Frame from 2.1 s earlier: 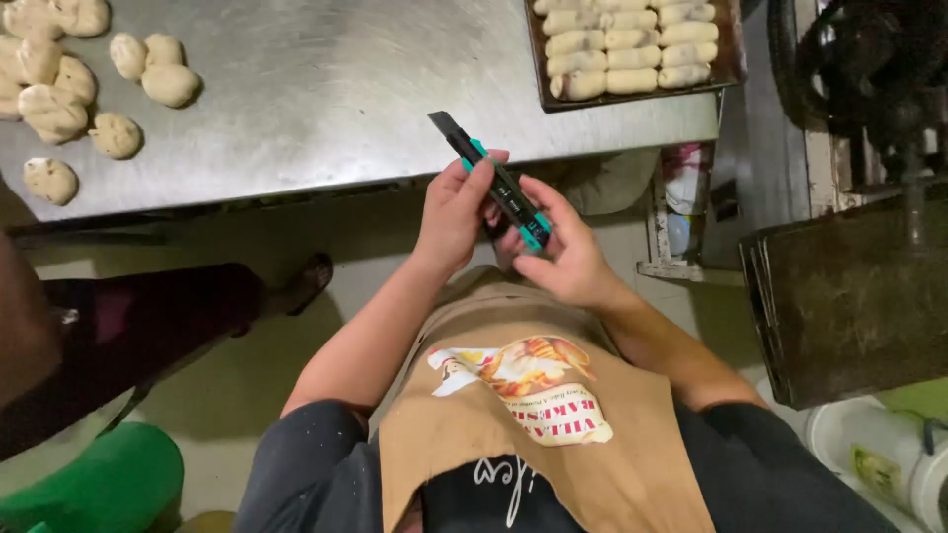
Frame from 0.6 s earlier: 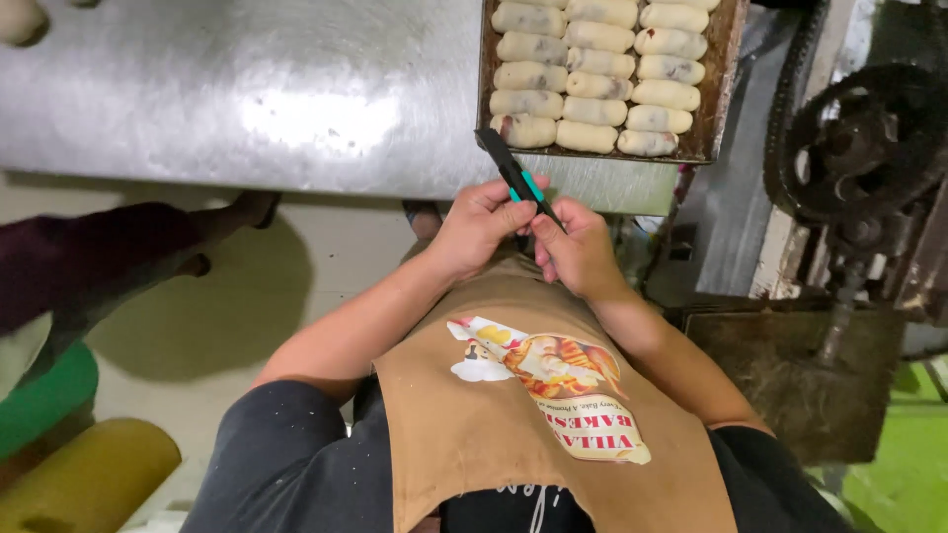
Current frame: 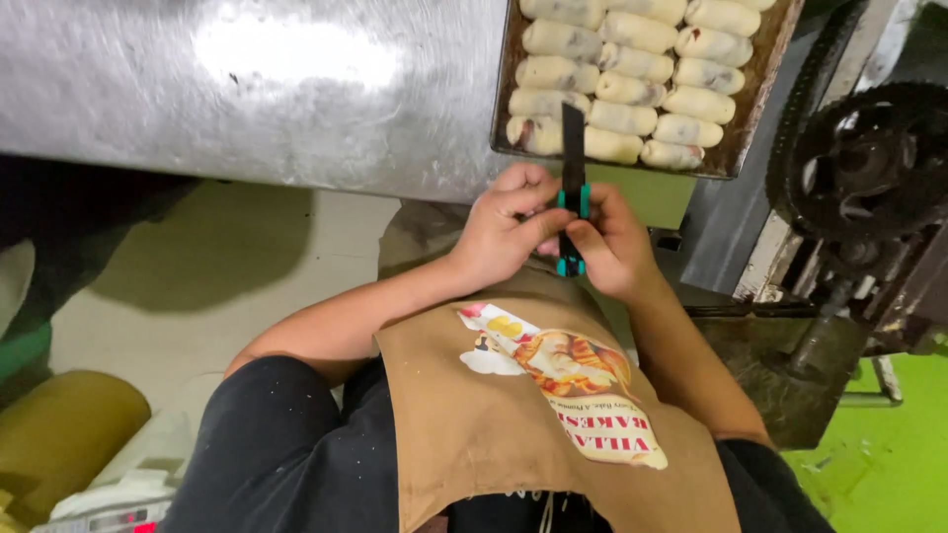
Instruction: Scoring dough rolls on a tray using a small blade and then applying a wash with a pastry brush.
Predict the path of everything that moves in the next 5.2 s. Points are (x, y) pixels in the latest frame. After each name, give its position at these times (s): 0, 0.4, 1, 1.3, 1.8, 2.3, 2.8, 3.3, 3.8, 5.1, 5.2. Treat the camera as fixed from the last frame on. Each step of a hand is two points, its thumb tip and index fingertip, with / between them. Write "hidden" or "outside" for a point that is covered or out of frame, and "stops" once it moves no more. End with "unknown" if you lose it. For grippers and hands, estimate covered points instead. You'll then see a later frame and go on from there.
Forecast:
black and teal utility knife: (572, 192) (581, 200) (594, 208) (587, 201) (579, 181) (597, 169) (634, 181) (651, 172) (711, 189) (754, 172) (732, 152)
left hand: (561, 211)/(565, 181) (520, 195)/(515, 163) (528, 174)/(518, 160) (522, 165)/(513, 153) (519, 137)/(516, 147) (575, 169)/(549, 140) (602, 145)/(594, 158) (667, 170)/(629, 159) (702, 172)/(676, 166) (711, 179)/(704, 143) (719, 180)/(713, 143)
right hand: (569, 227)/(562, 202) (589, 223)/(591, 168) (602, 218)/(600, 167) (591, 223)/(589, 178) (608, 228)/(585, 178) (628, 217)/(602, 173) (661, 222)/(633, 176) (679, 218)/(662, 170) (723, 242)/(714, 194) (779, 204)/(764, 170) (746, 194)/(735, 150)

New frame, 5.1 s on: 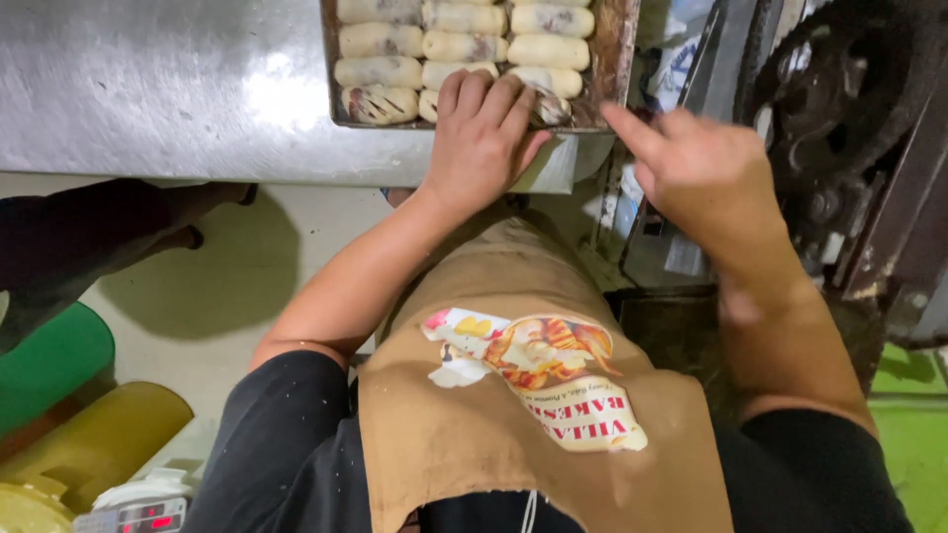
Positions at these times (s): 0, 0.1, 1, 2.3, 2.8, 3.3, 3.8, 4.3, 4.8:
black and teal utility knife: (604, 114) (588, 98) (615, 76) (611, 19) outside outside outside outside outside
left hand: (554, 127)/(530, 88) (561, 127)/(539, 86) (568, 114)/(535, 55) (571, 76)/(528, 5) (561, 70)/outside (565, 23)/outside (568, 20)/outside outside outside
right hand: (646, 148)/(610, 109) (619, 144)/(587, 95) (641, 121)/(615, 70) (654, 50)/(610, 12) (620, 12)/outside (635, 7)/outside (657, 2)/outside outside outside

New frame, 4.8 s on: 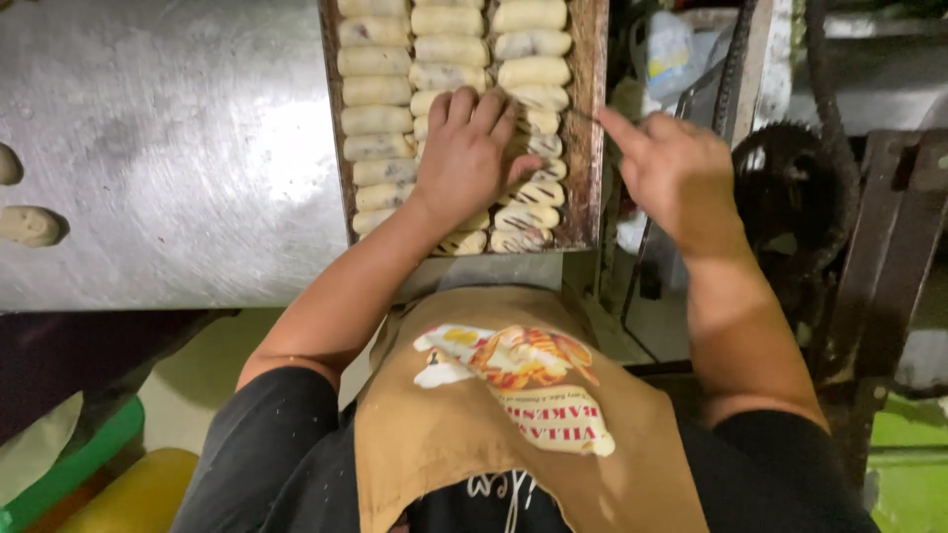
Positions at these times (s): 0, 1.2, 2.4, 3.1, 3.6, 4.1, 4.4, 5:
black and teal utility knife: (598, 120) (619, 96) (599, 31) (620, 23) outside outside outside outside
left hand: (545, 159)/(512, 107) (550, 136)/(514, 79) (556, 91)/(505, 43) (567, 79)/(520, 26) (564, 49)/outside (550, 41)/outside (552, 30)/outside outside
right hand: (627, 145)/(599, 112) (651, 128)/(622, 95) (578, 43)/(561, 13) (657, 39)/(623, 15) (597, 18)/outside outside outside outside

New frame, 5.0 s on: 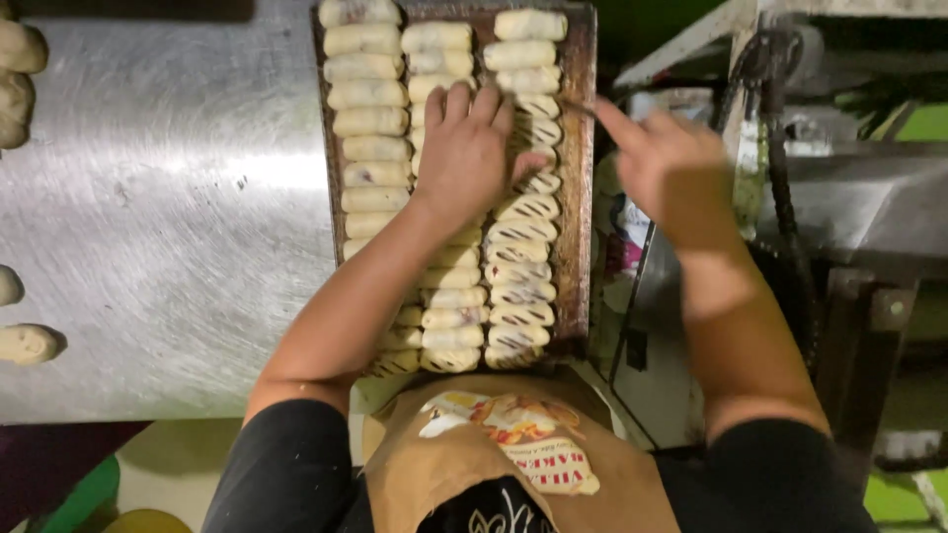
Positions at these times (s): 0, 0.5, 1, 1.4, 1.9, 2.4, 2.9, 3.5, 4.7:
black and teal utility knife: (598, 114) (581, 95) (584, 80) (595, 73) (597, 69) (580, 43) (603, 70) (469, 52) (513, 83)
left hand: (553, 155)/(507, 100) (562, 150)/(524, 82) (541, 127)/(492, 68) (551, 128)/(509, 65) (551, 114)/(500, 59) (567, 103)/(527, 42) (472, 115)/(437, 53) (467, 102)/(417, 72) (461, 151)/(422, 92)
right hand: (624, 136)/(594, 100) (613, 117)/(568, 80) (601, 101)/(575, 67) (584, 83)/(565, 52) (631, 95)/(593, 56) (606, 67)/(574, 30) (609, 95)/(587, 57) (491, 74)/(469, 39) (543, 124)/(511, 85)

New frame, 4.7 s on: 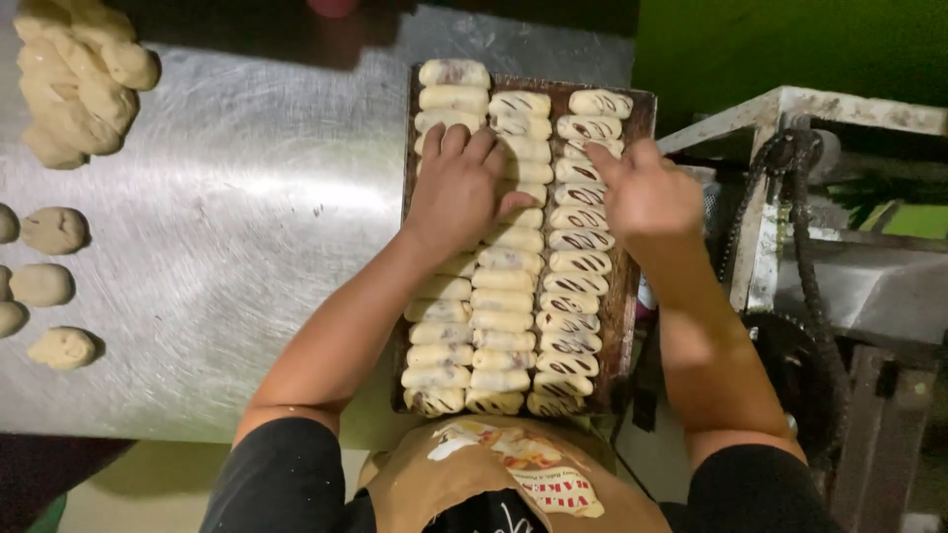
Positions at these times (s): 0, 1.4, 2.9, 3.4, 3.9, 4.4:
black and teal utility knife: (587, 151) (573, 200) (557, 236) (570, 261) (565, 275) (541, 274)
left hand: (535, 205)/(502, 148) (515, 239)/(490, 198) (515, 266)/(484, 227) (507, 286)/(488, 249) (520, 299)/(496, 251) (516, 317)/(482, 273)
right hand: (609, 189)/(585, 152) (589, 231)/(569, 208) (585, 266)/(554, 238) (599, 293)/(568, 264) (589, 301)/(555, 277) (545, 303)/(520, 272)

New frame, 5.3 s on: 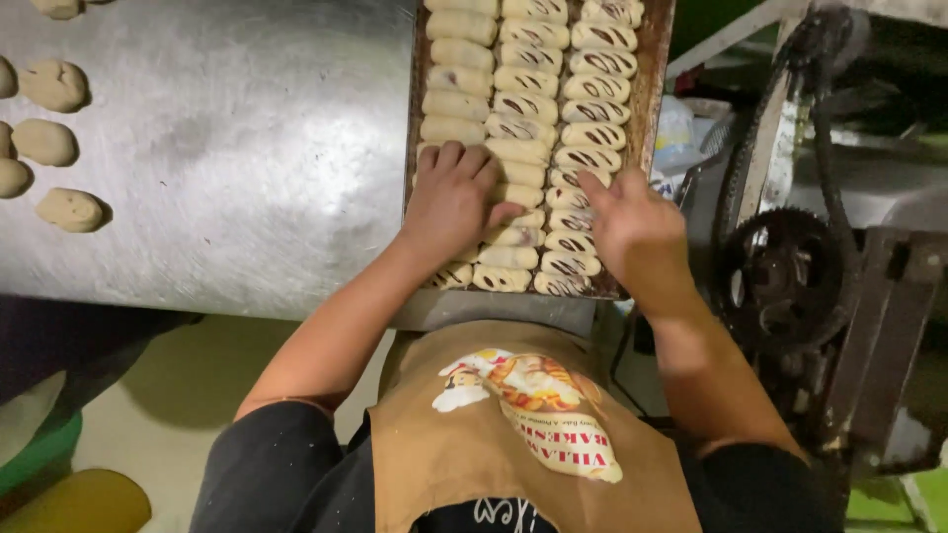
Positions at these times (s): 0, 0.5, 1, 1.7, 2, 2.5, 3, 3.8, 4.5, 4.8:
black and teal utility knife: (584, 182) (555, 182) (552, 204) (542, 212) (553, 212) (545, 242) (574, 250) (534, 248) (578, 264) (545, 279)
left hand: (523, 212)/(498, 168) (517, 217)/(493, 175) (507, 237)/(489, 187) (507, 247)/(490, 205) (512, 250)/(497, 203) (513, 262)/(497, 230) (513, 267)/(505, 224) (507, 284)/(494, 245) (514, 292)/(497, 255) (509, 298)/(489, 267)
right hand: (603, 212)/(578, 183) (550, 195)/(526, 167) (578, 222)/(550, 205) (555, 244)/(529, 214) (572, 247)/(546, 216) (559, 256)/(530, 235) (582, 260)/(560, 231) (561, 278)/(529, 241) (600, 293)/(575, 266) (550, 297)/(528, 270)

